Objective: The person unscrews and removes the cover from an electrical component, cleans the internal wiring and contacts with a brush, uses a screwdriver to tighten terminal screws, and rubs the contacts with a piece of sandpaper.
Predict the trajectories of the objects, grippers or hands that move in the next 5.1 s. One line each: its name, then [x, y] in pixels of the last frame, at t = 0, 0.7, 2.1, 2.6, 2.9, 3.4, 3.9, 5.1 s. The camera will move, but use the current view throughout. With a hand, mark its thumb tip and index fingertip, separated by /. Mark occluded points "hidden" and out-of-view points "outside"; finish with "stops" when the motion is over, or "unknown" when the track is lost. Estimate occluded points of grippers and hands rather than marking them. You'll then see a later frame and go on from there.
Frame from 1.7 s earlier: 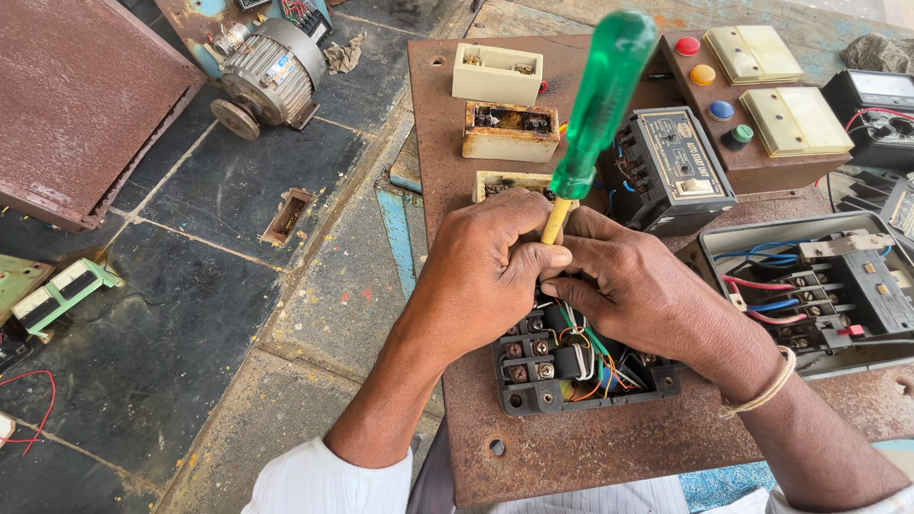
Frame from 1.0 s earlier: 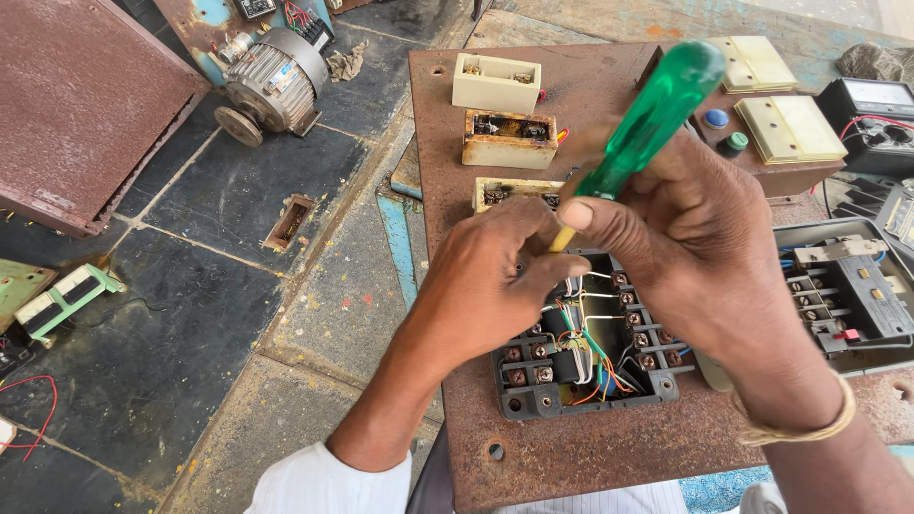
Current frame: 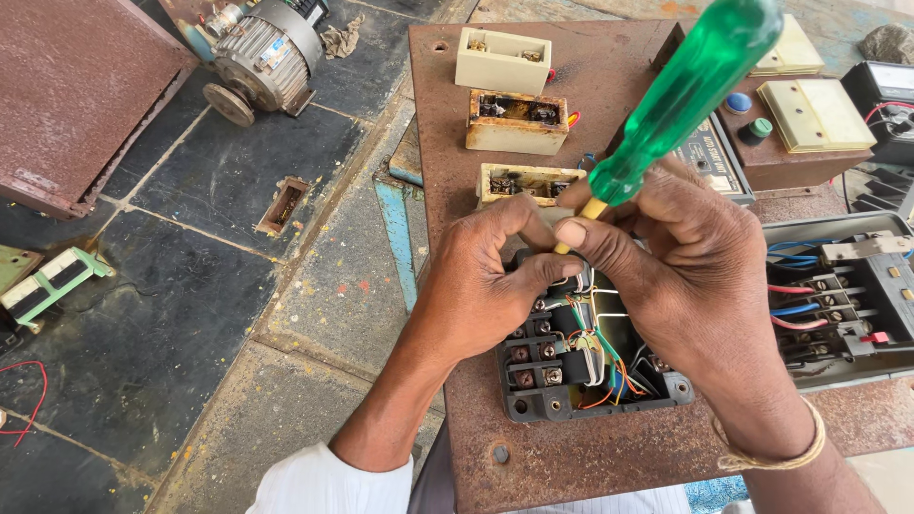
green-handled screwdriver with yellow shaft: [614, 181] [544, 162] [619, 253] [621, 275] [619, 265] [617, 257] [616, 271] [566, 221]
left hand: [571, 263]/[554, 248] [575, 259]/[538, 251] [516, 275]/[539, 258] [523, 283]/[552, 275] [530, 280]/[555, 269] [534, 286]/[553, 264] [536, 289]/[544, 269] [520, 275]/[525, 267]
right hand: [565, 234]/[573, 185] [570, 295]/[567, 264] [568, 292]/[571, 268] [566, 294]/[565, 275] [559, 292]/[568, 267] [560, 289]/[574, 262] [562, 289]/[568, 268] [571, 287]/[571, 265]

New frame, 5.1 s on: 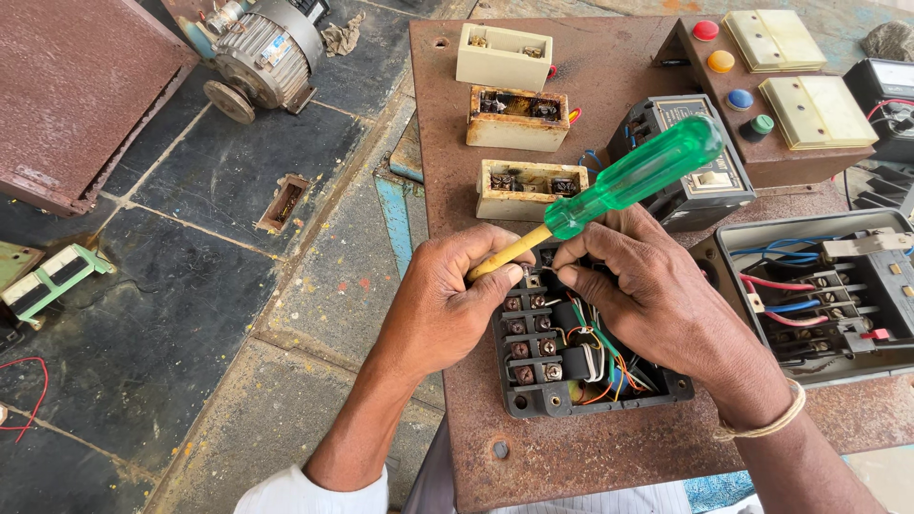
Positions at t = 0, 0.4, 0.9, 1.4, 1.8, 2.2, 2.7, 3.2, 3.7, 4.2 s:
green-handled screwdriver with yellow shaft: [566, 218] [641, 242] [817, 400] [710, 462] [425, 391] [218, 282] [272, 318] [280, 427] [338, 467] [666, 457]
rusty brown panel board with electrical components: [663, 250] [663, 250] [663, 250] [663, 250] [663, 250] [642, 239] [695, 254] [650, 268] [656, 238] [656, 238]
left hand: [519, 272]/[525, 265] [534, 280]/[551, 253] [682, 365]/[731, 322] [600, 452]/[607, 415] [409, 384]/[404, 367] [351, 344]/[365, 317] [348, 359]/[366, 368] [339, 382]/[364, 387] [429, 401]/[436, 421] [682, 490]/outside
right hand: [571, 284]/[570, 263] [587, 286]/[579, 243] [711, 366]/[689, 328] outside outside outside outside/[913, 350] outside/[900, 355] outside outside

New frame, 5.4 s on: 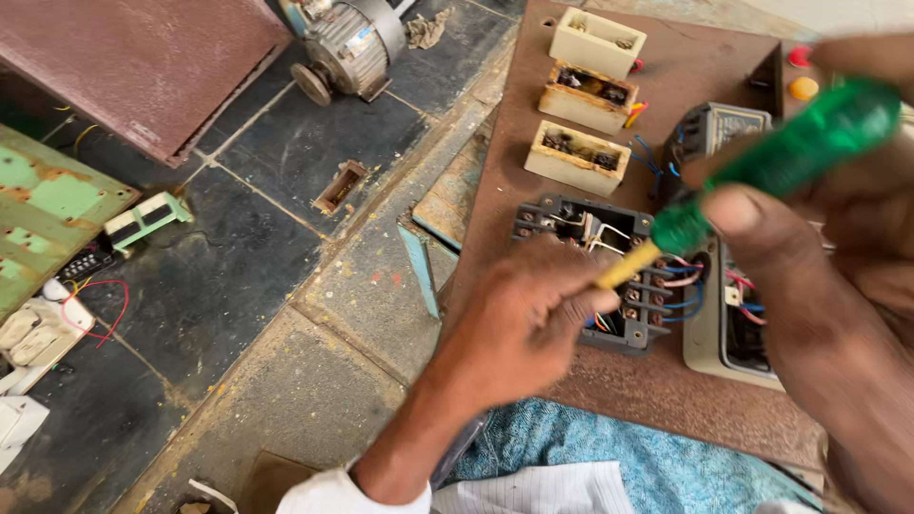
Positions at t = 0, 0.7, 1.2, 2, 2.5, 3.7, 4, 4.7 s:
green-handled screwdriver with yellow shaft: [680, 228] [573, 130] [562, 149] [560, 161] [570, 155] [571, 157] [619, 140] [670, 172]
left hand: [602, 301]/[626, 267] [552, 206]/[566, 187] [550, 216]/[554, 195] [553, 217]/[550, 198] [549, 227]/[555, 198] [552, 236]/[549, 192] [533, 247]/[544, 226] [512, 247]/[550, 241]
right hand: [718, 201]/[747, 145] [537, 105]/outside [534, 183]/[549, 158] [532, 193]/[535, 162] [550, 184]/[543, 160] [545, 196]/[548, 165] [578, 187]/[575, 159] [610, 211]/[608, 184]

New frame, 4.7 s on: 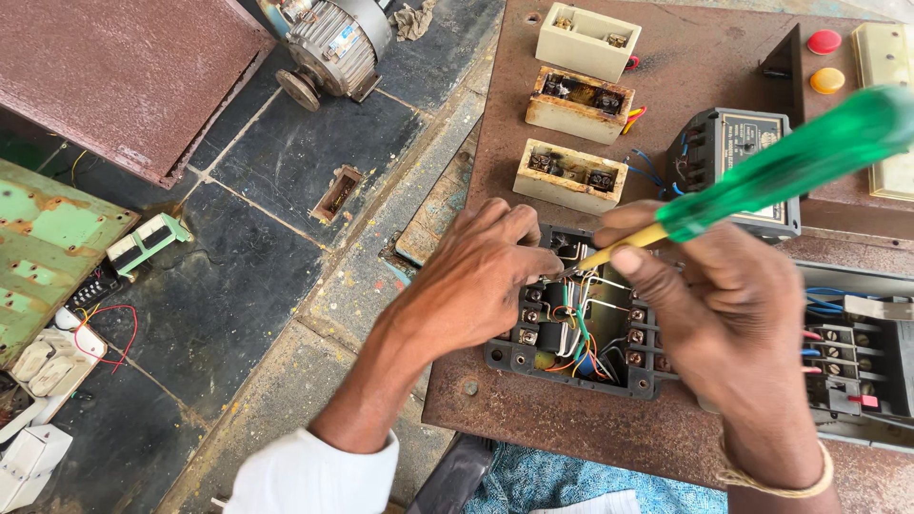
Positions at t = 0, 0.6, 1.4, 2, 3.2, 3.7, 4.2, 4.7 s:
green-handled screwdriver with yellow shaft: [681, 218] [728, 241] [728, 234] [722, 242] [722, 244] [721, 243] [861, 276] outside
left hand: [512, 282]/[553, 274] [507, 291]/[545, 281] [520, 283]/[533, 281] [520, 280]/[530, 279] [520, 280]/[521, 271] [523, 295]/[520, 275] [547, 309]/[538, 286] outside
right hand: [614, 260]/[612, 230] [653, 273]/[655, 244] [640, 246]/[649, 247] [641, 246]/[644, 247] [644, 243]/[643, 244] [642, 243]/[639, 242] [744, 261]/[736, 258] outside

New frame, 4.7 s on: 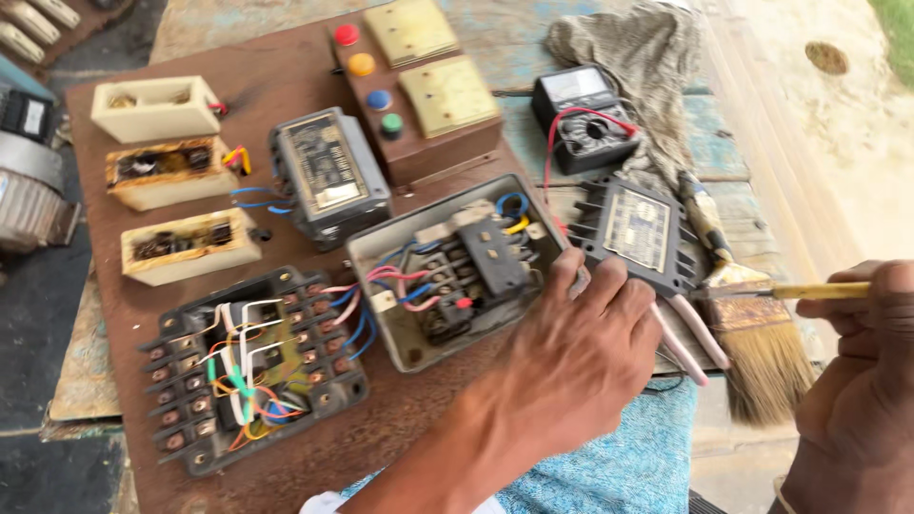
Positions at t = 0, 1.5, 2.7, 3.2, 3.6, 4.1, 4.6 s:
green-handled screwdriver with yellow shaft: [850, 290] [225, 202] [194, 258] [191, 249] [209, 236] [196, 243] [287, 239]
left hand: [621, 340]/[627, 316] [269, 303]/[262, 292] [246, 325]/[228, 288] [255, 314]/[234, 286] [259, 313]/[241, 292] [249, 334]/[241, 309] [244, 343]/[265, 334]
right hand: [885, 294]/[850, 302] [191, 277]/[217, 258] [172, 311]/[159, 278] [164, 311]/[152, 286] [178, 301]/[179, 275] [195, 302]/[184, 278] [260, 292]/[255, 267]

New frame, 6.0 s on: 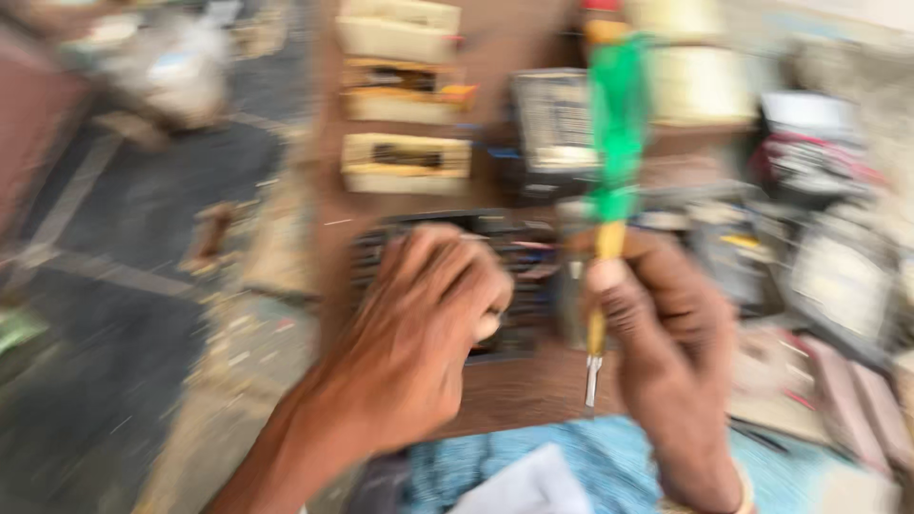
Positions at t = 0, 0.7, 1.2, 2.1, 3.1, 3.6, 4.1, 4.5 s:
green-handled screwdriver with yellow shaft: [614, 204] [906, 366] [887, 331] [899, 333] outside stops
black finned cover with label: [843, 278] [843, 278] [843, 278] [843, 278] [843, 278] [843, 278] [842, 258] [850, 255]
left hand: [465, 331]/[497, 313] [846, 391]/[836, 360] [819, 383]/[822, 340] [773, 386]/[786, 338] [677, 396]/[706, 341] [706, 331]/[720, 288] [717, 315]/[710, 296] [719, 323]/[716, 295]
right hand: [608, 266]/[597, 247] [907, 413]/outside [869, 365]/[888, 358] [845, 374]/[879, 353] [792, 399]/[792, 388] [786, 375]/[804, 356] [827, 329]/[851, 300] [831, 327]/[867, 302]

